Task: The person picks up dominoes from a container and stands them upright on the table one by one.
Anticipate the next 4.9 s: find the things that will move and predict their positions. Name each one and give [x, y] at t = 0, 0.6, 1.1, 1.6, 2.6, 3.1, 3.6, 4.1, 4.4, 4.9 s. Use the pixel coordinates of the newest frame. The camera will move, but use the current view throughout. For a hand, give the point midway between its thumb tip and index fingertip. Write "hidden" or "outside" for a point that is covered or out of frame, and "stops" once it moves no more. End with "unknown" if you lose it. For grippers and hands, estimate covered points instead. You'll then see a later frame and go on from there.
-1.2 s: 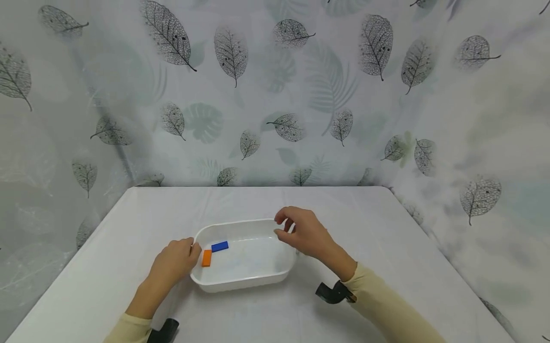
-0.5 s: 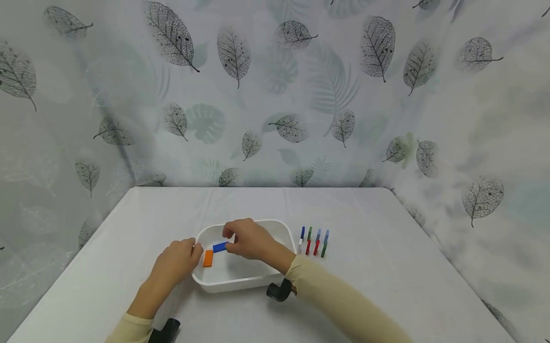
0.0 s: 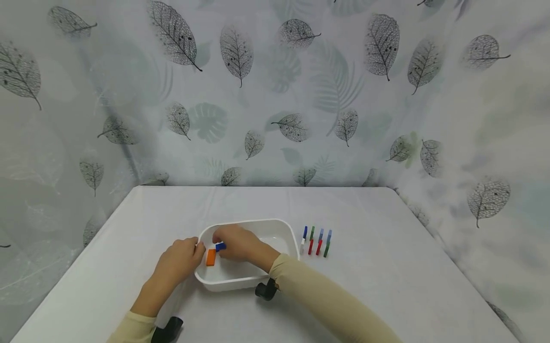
blue domino: [221, 247] [224, 251] [228, 250] [234, 246] [254, 233] [282, 226] [304, 220] [325, 220] [334, 222] [339, 229]
right hand: [220, 249] [226, 254] [232, 254] [233, 252] [253, 237] [281, 228] [304, 223] [324, 222] [333, 223] [341, 227]

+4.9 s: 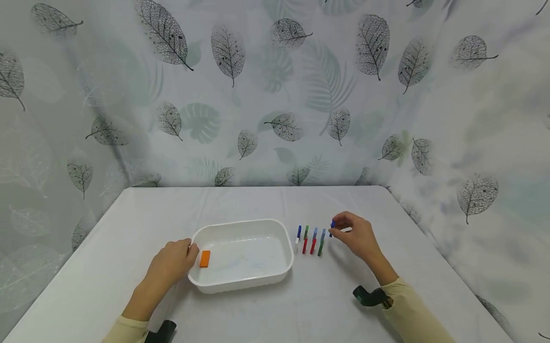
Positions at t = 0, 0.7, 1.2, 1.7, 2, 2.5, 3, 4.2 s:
right hand: [334, 226] [335, 235] [334, 232] [310, 217] [271, 224] [229, 242] [204, 254] [208, 262]

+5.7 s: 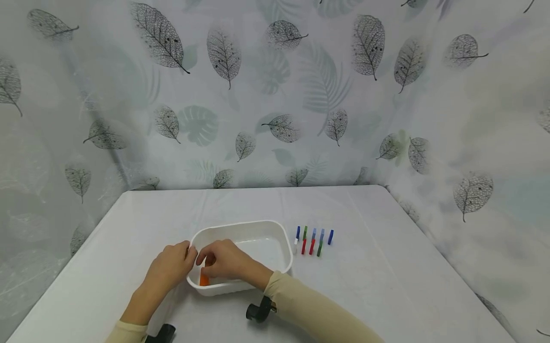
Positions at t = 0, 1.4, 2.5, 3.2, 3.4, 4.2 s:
orange domino: [205, 277] [213, 254] [259, 232] [289, 226] [295, 226] [315, 229]
right hand: [204, 270] [209, 259] [257, 236] [287, 230] [293, 229] [313, 231]

